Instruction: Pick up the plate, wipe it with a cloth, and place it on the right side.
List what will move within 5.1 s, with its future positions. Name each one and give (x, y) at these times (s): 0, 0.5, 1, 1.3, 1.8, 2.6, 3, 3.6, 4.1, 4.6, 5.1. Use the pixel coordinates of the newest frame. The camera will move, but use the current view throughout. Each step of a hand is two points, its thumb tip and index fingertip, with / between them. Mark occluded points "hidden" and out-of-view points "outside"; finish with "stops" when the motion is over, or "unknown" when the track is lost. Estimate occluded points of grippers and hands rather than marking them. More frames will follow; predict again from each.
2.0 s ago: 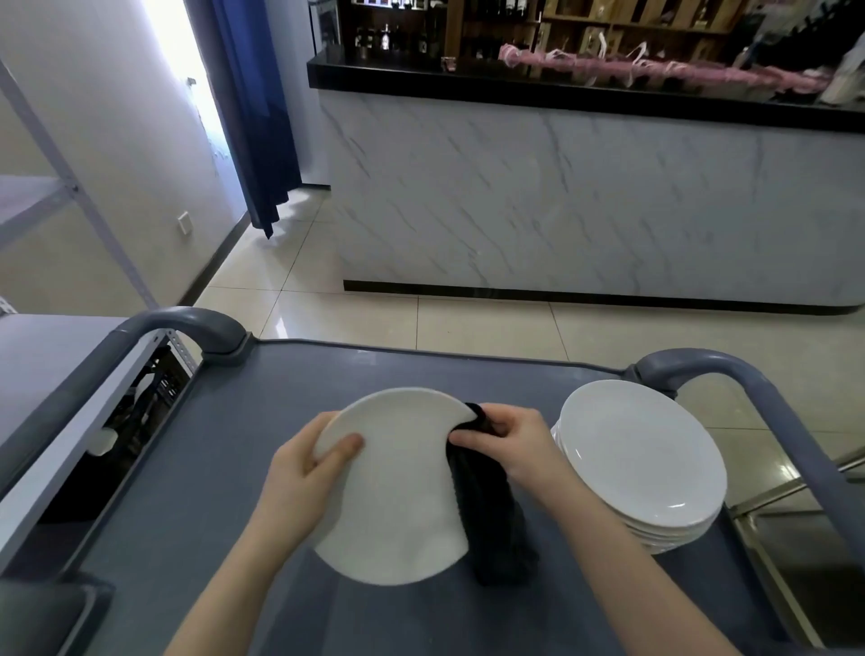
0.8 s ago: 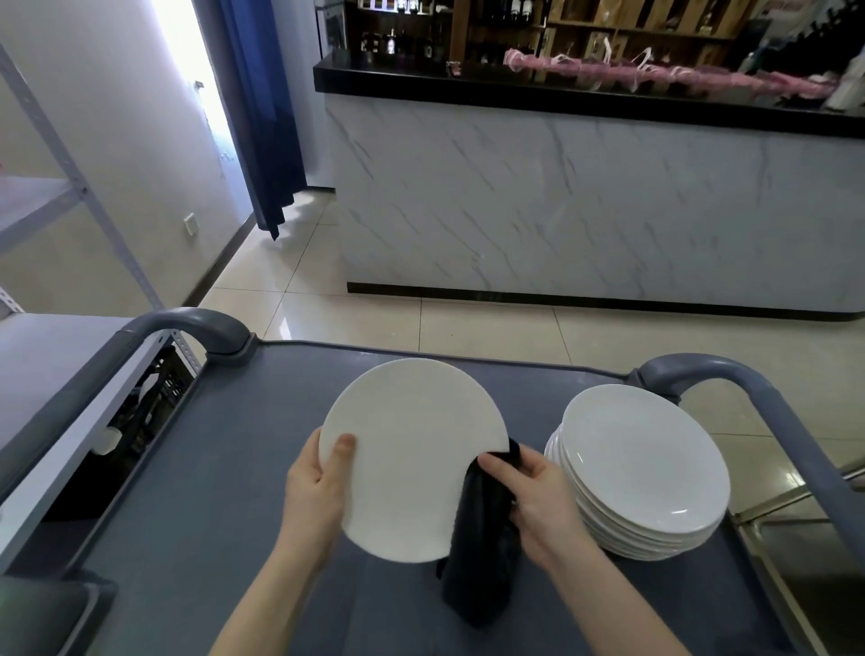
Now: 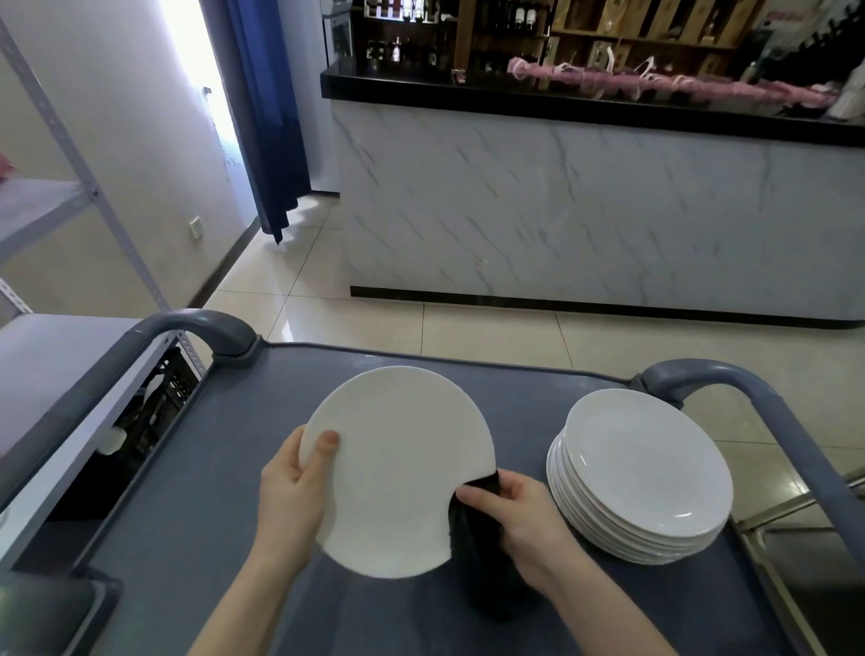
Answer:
white round plate: (397, 471) (395, 500) (414, 468) (407, 522) (412, 467) (421, 458) (416, 470) (402, 462) (415, 427) (387, 468) (383, 453)
black cloth: (487, 552) (501, 526) (497, 534) (503, 523) (496, 542) (501, 516) (504, 526) (497, 528) (481, 519) (454, 510) (432, 478)
left hand: (328, 432)/(341, 435) (408, 423)/(404, 423) (339, 426)/(352, 428) (406, 439)/(405, 452) (336, 417)/(352, 423) (361, 415)/(365, 410) (357, 408)/(370, 407) (338, 397)/(350, 401) (350, 391)/(356, 402) (350, 439)/(327, 398) (341, 432)/(346, 413)
right hand: (455, 496)/(451, 483) (448, 458)/(444, 454) (477, 465)/(468, 460) (441, 464)/(439, 454) (471, 484)/(461, 475) (477, 435)/(471, 426) (473, 455)/(467, 447) (462, 462)/(455, 454) (475, 449)/(466, 427) (449, 499)/(446, 465) (396, 453)/(400, 402)

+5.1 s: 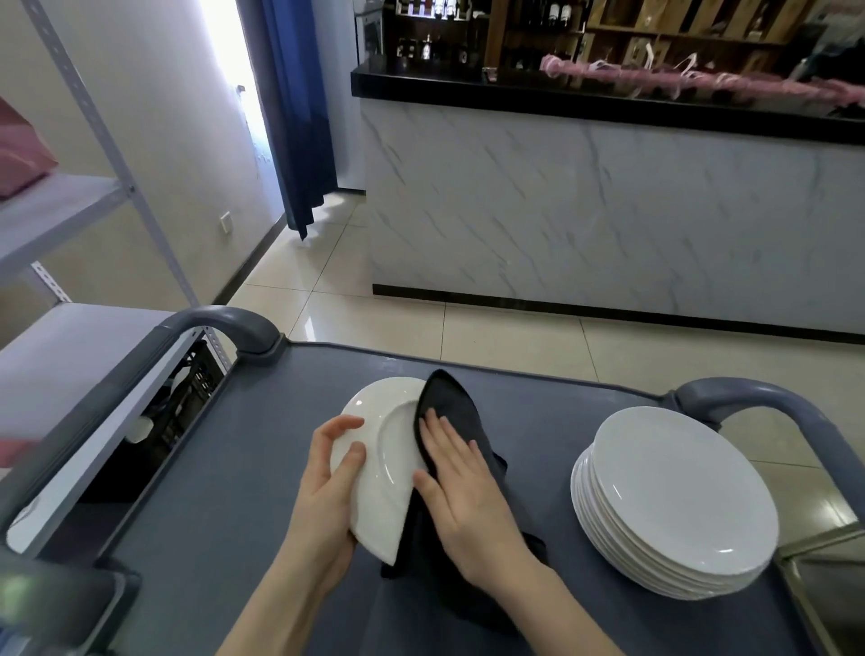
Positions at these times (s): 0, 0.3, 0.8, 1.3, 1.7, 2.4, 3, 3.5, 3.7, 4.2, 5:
white round plate: (403, 467) (388, 466) (362, 468) (329, 462) (284, 459) (395, 407) (589, 452) (686, 485) (691, 490) (680, 490) (666, 484)
black cloth: (451, 494) (450, 513) (430, 539) (385, 505) (393, 556) (420, 516) stops
left hand: (360, 442)/(366, 424) (336, 436)/(343, 417) (311, 443)/(311, 433) (302, 449)/(296, 441) (228, 438)/(218, 427) (323, 394)/(319, 378) (510, 429)/(513, 403) (595, 456)/(622, 439) (602, 455)/(650, 450) (606, 458)/(590, 415) (631, 488)/(598, 421)
right hand: (416, 467)/(422, 414) (389, 545)/(381, 482) (412, 481)/(412, 434) (345, 451)/(348, 401) (366, 516)/(375, 452) (466, 406)/(458, 410) (675, 464)/(678, 436) (774, 512)/(756, 495) (775, 514)/(756, 497) (757, 510)/(753, 472) (712, 498)/(736, 459)

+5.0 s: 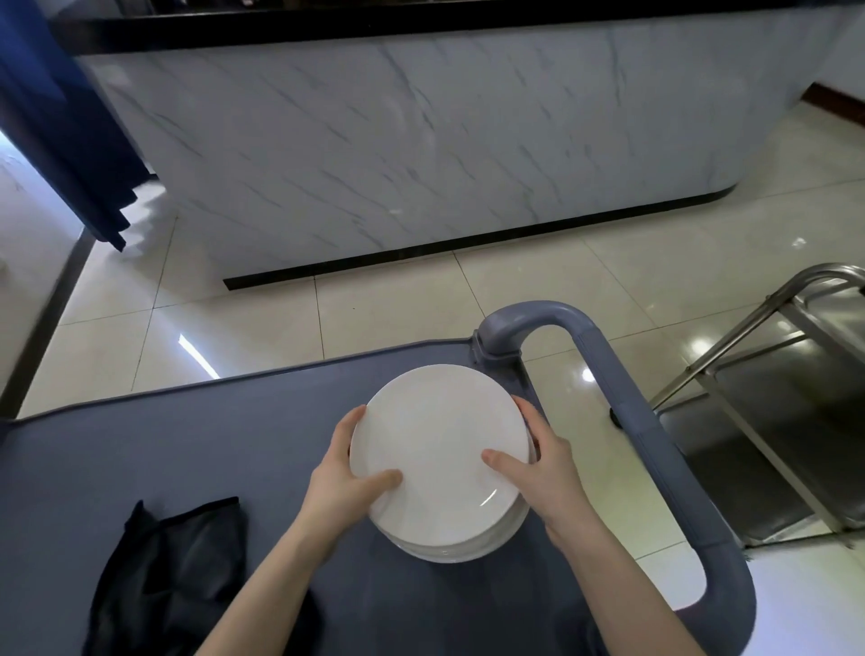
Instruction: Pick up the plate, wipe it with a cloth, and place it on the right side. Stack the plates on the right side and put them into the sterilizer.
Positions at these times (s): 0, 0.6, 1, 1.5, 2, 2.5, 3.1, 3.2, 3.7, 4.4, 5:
white round plate: (439, 453) (427, 455) (426, 459) (397, 482) outside hidden hidden hidden hidden hidden hidden
stack of white plates: (441, 461) (428, 463) (427, 468) (398, 491) outside hidden hidden hidden hidden hidden hidden
left hand: (398, 476)/(369, 406) (393, 473)/(359, 416) (384, 477)/(355, 419) (350, 491)/(319, 417) outside/(553, 557) unknown
right hand: (484, 452)/(506, 399) (469, 450)/(495, 389) (465, 457)/(492, 395) (456, 485)/(489, 415) outside unknown

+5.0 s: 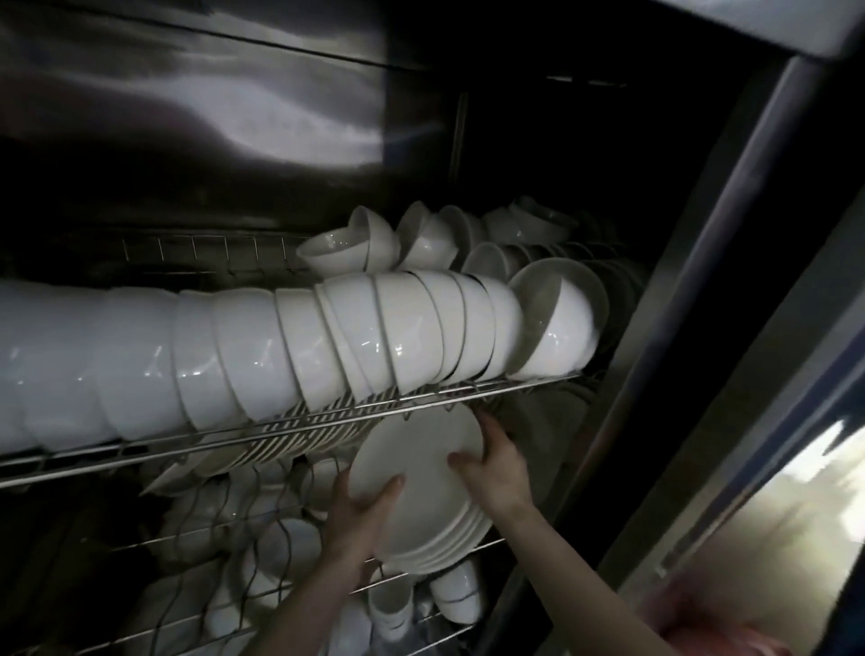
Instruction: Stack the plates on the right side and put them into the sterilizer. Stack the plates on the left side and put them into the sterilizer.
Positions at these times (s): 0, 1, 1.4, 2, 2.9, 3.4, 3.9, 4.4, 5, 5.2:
white round plate: (415, 479) (420, 484) (406, 490) (388, 500) stops
left hand: (401, 481)/(374, 469) (402, 487)/(354, 477) (383, 489)/(338, 472) (387, 510)/(361, 476) outside unknown
right hand: (452, 459)/(468, 406) (453, 444)/(455, 399) (433, 449)/(462, 406) (435, 460)/(453, 419) outside unknown

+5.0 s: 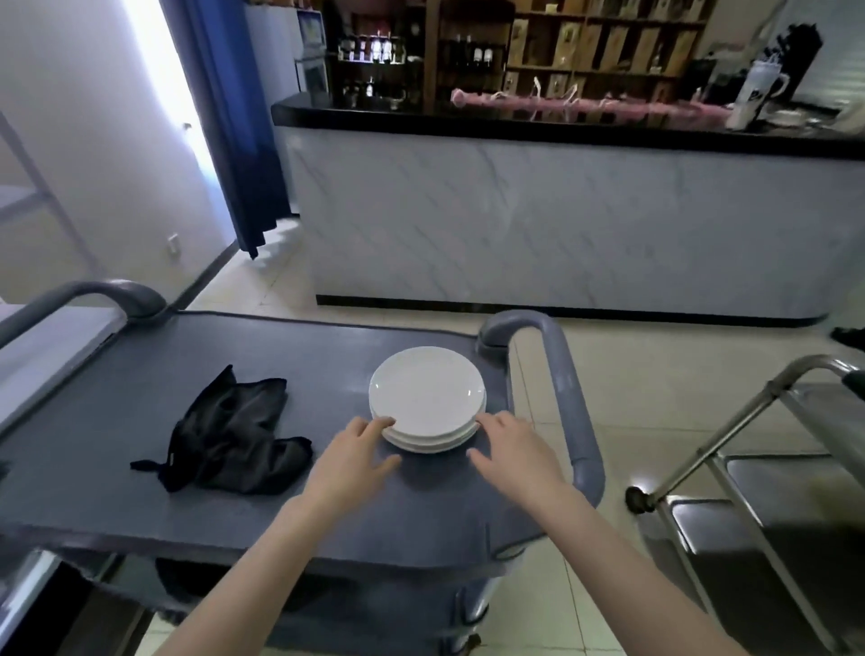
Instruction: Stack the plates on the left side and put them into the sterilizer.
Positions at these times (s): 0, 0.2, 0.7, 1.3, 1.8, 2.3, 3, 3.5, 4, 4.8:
stack of white plates: (427, 399) (427, 399) (429, 400) (406, 406) (283, 452) outside hidden hidden hidden hidden
left hand: (398, 451)/(391, 413) (405, 427)/(394, 393) (400, 405)/(393, 378) (384, 415)/(378, 378) (260, 464)/(228, 430) unknown
right hand: (468, 441)/(475, 408) (463, 417)/(475, 382) (448, 401)/(481, 361) (425, 398)/(444, 361) (313, 427)/(309, 377) outside unknown

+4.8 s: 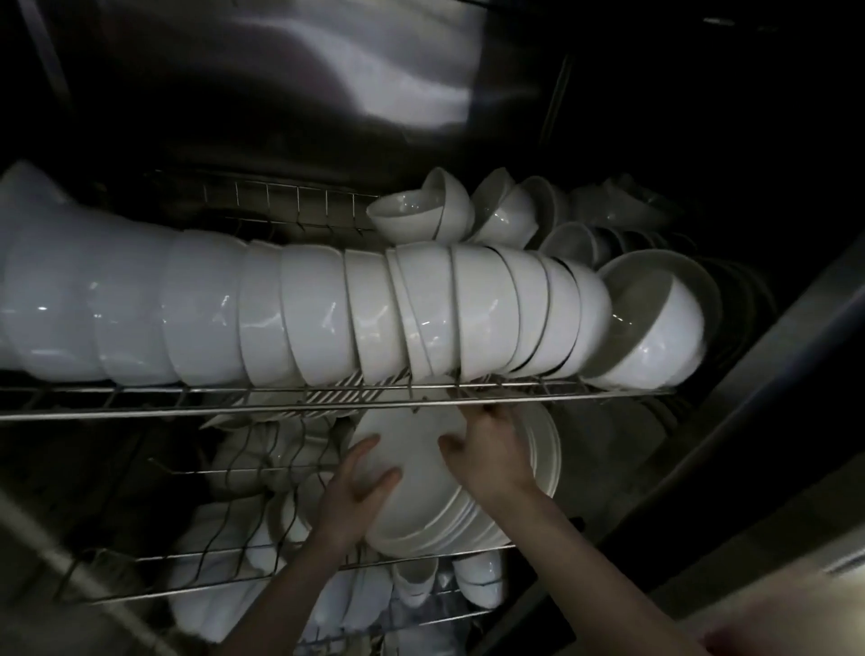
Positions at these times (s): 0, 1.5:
stack of white plates: (424, 477) (387, 481)
left hand: (398, 470)/(382, 439) (371, 567)/(360, 471)
right hand: (449, 435)/(449, 385) (383, 469)/(415, 438)

